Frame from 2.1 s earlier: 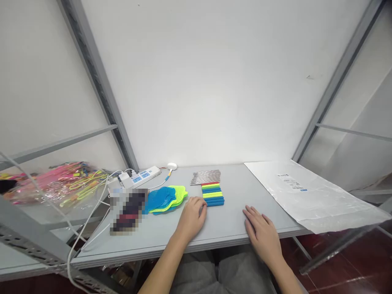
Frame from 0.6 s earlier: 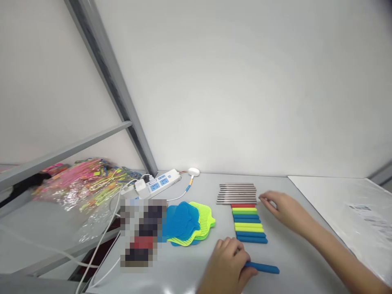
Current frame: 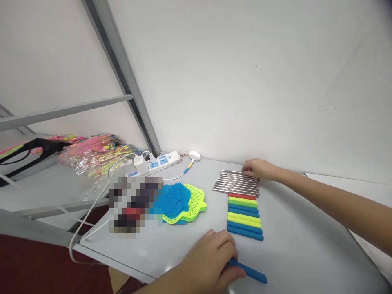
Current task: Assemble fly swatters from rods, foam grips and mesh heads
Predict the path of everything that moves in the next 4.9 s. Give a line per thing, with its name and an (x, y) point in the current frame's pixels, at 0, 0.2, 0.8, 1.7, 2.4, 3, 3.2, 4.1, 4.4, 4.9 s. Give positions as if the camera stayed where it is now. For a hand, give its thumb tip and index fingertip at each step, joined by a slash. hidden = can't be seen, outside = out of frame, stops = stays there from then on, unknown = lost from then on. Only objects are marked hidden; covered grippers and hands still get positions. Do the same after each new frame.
blue foam grip: (247, 270) (244, 270) (258, 246) (273, 221) (277, 232) (265, 214) (257, 209) (281, 237) (279, 226) (301, 211)
telescopic metal rod: (239, 172) (240, 170) (294, 199) (310, 202) (313, 212) (299, 204) (296, 217) (326, 248) (320, 227) (333, 193)
left hand: (244, 274)/(238, 263) (242, 263)/(235, 258) (279, 208)/(281, 221) (278, 222)/(278, 232) (288, 235)/(286, 240) (259, 197)/(261, 199) (243, 183)/(246, 186) (263, 221)/(277, 221) (288, 235)/(294, 226) (256, 198)/(260, 196)
right hand: (243, 172)/(244, 175) (242, 170)/(245, 171) (291, 186)/(284, 200) (304, 198)/(291, 209) (292, 213)/(283, 224) (280, 203)/(281, 207) (283, 204)/(281, 214) (285, 218)/(262, 202) (311, 204)/(273, 208) (308, 182)/(312, 197)

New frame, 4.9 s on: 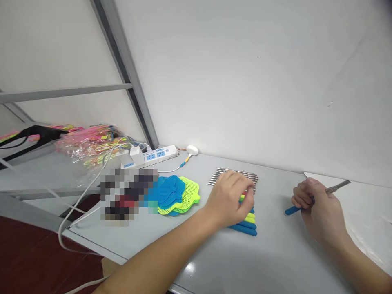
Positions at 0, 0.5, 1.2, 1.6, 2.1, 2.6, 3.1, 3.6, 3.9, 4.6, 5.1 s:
blue foam grip: (296, 208) (281, 202) (277, 204) (274, 205) (269, 216) (267, 217) (272, 222) (263, 222) (268, 228) (267, 232) (269, 226)
telescopic metal rod: (331, 189) (272, 190) (267, 192) (264, 194) (257, 208) (253, 210) (258, 215) (248, 217) (253, 229) (253, 228) (254, 220)
blue mesh swatter head: (165, 191) (165, 191) (167, 191) (168, 192) (203, 184) (206, 192) (208, 196) (199, 191) (221, 218) (193, 203) (197, 205)
left hand: (250, 192)/(255, 190) (215, 172)/(219, 171) (155, 220)/(161, 197) (155, 216)/(164, 211) (198, 211)/(215, 215) (209, 218)/(222, 225) (210, 228)/(223, 232) (207, 207)/(201, 192) (219, 216)/(210, 199) (204, 207)/(209, 202) (206, 211)/(209, 194)
right hand: (305, 179)/(309, 195) (265, 194)/(270, 202) (262, 199)/(264, 204) (259, 202)/(262, 210) (258, 213)/(253, 210) (257, 212)/(252, 212) (257, 215)/(256, 220) (252, 220)/(250, 220) (257, 228)/(250, 216) (255, 228)/(250, 226) (261, 221)/(253, 218)

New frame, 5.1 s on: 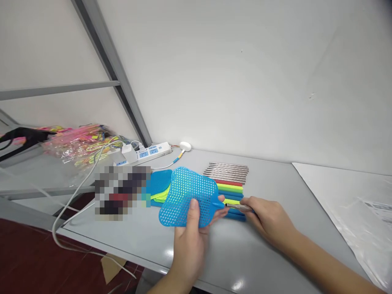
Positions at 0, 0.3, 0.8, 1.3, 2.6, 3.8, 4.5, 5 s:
blue foam grip: (255, 212) (260, 203) (268, 192) hidden hidden hidden (258, 222) (263, 246)
telescopic metal rod: (242, 207) (242, 207) (258, 182) (242, 190) (242, 187) (243, 191) (239, 197) (250, 217)
blue mesh swatter head: (189, 198) (197, 192) (235, 137) hidden (202, 162) (209, 162) (213, 164) (227, 172)
left hand: (194, 199)/(199, 186) (203, 192)/(211, 185) (240, 136)/(253, 147) unknown
right hand: (248, 207)/(241, 205) (244, 207)/(240, 207) (259, 191)/(257, 188) (252, 199)/(243, 189) (253, 194)/(246, 186) (249, 196)/(245, 206) (243, 201)/(238, 216) (242, 204)/(243, 231)

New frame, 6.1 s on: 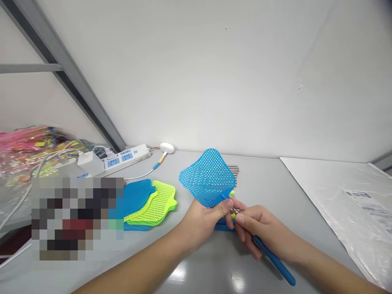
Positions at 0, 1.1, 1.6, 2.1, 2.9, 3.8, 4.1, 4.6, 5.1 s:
blue foam grip: (274, 260) (291, 261) (276, 207) (271, 205) (263, 202) hidden hidden hidden hidden
telescopic metal rod: (240, 217) (215, 196) (221, 181) (208, 181) (207, 159) (177, 169) (163, 163) (168, 161) (174, 155)
blue mesh swatter head: (208, 177) (142, 136) (146, 141) (134, 135) (70, 66) outside outside outside outside
left hand: (235, 198)/(241, 208) (163, 143)/(171, 152) (178, 153)/(189, 158) (171, 151)/(181, 159) (216, 159)/(237, 168) (167, 157)/(192, 171) (120, 136)/(147, 154) (100, 135)/(129, 148) (115, 134)/(144, 147)
right hand: (235, 214)/(246, 244) (243, 216)/(262, 248) (255, 203)/(253, 209) (244, 204)/(248, 214) (247, 195)/(244, 197) (243, 201)/(245, 211) (244, 199)/(250, 208) (259, 189)/(268, 195) (274, 173)/(288, 181)

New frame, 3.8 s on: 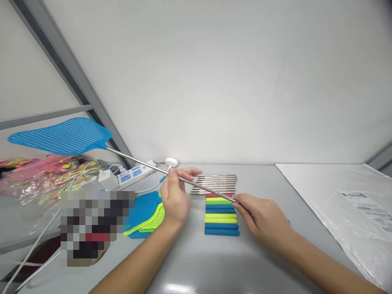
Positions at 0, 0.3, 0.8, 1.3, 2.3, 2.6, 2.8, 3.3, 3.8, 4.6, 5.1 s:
blue foam grip: hidden hidden hidden hidden (270, 181) (269, 181) (266, 182) (267, 180) (274, 178) (273, 179) (260, 189)
telescopic metal rod: (181, 179) (169, 174) (173, 173) (178, 168) (179, 171) (177, 173) (179, 173) (183, 175) (193, 177) (192, 174) (185, 179)
blue mesh swatter head: (64, 136) (50, 130) (37, 140) (51, 147) (62, 154) (55, 158) (63, 159) (50, 166) (68, 175) (62, 163) (65, 162)
left hand: (172, 169)/(192, 180) (139, 157)/(157, 168) (124, 157)/(144, 165) (134, 155)/(155, 163) (174, 164)/(187, 170) (166, 164)/(179, 168) (167, 164)/(180, 171) (171, 165)/(179, 168) (181, 169)/(184, 173) (184, 166)/(193, 171) (199, 172)/(210, 176)
right hand: (237, 204)/(240, 213) (239, 202)/(246, 211) (253, 193)/(263, 198) (267, 178)/(281, 185) (260, 182)/(271, 188) (260, 182)/(269, 186) (259, 183)/(267, 187) (261, 182)/(266, 183) (263, 179)/(269, 179) (264, 178)/(271, 181) (255, 187)/(266, 192)

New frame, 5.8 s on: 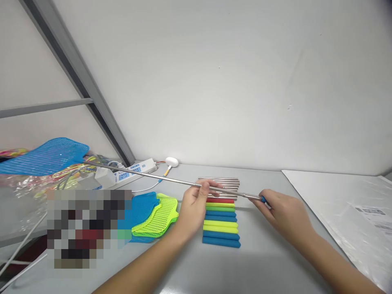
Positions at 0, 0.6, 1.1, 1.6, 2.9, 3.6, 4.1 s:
blue foam grip: (265, 200) (280, 189) (284, 192) (274, 198) (278, 200) (245, 210) (238, 213)
telescopic metal rod: (185, 183) (204, 178) (211, 180) (212, 190) (240, 192) (228, 202) (223, 201)
blue mesh swatter head: (47, 157) (76, 162) (92, 165) (108, 178) (171, 182) (182, 181) (183, 172)
left hand: (206, 180)/(218, 186) (165, 164)/(174, 180) (182, 168)/(184, 183) (198, 179)/(198, 202) (189, 181)/(205, 178) (201, 186)/(217, 185) (198, 179)/(214, 181)
right hand: (255, 199)/(267, 207) (270, 189)/(281, 196) (271, 190)/(284, 199) (265, 195)/(278, 204) (265, 196)/(279, 206) (242, 212)/(238, 211) (241, 212)/(238, 229)

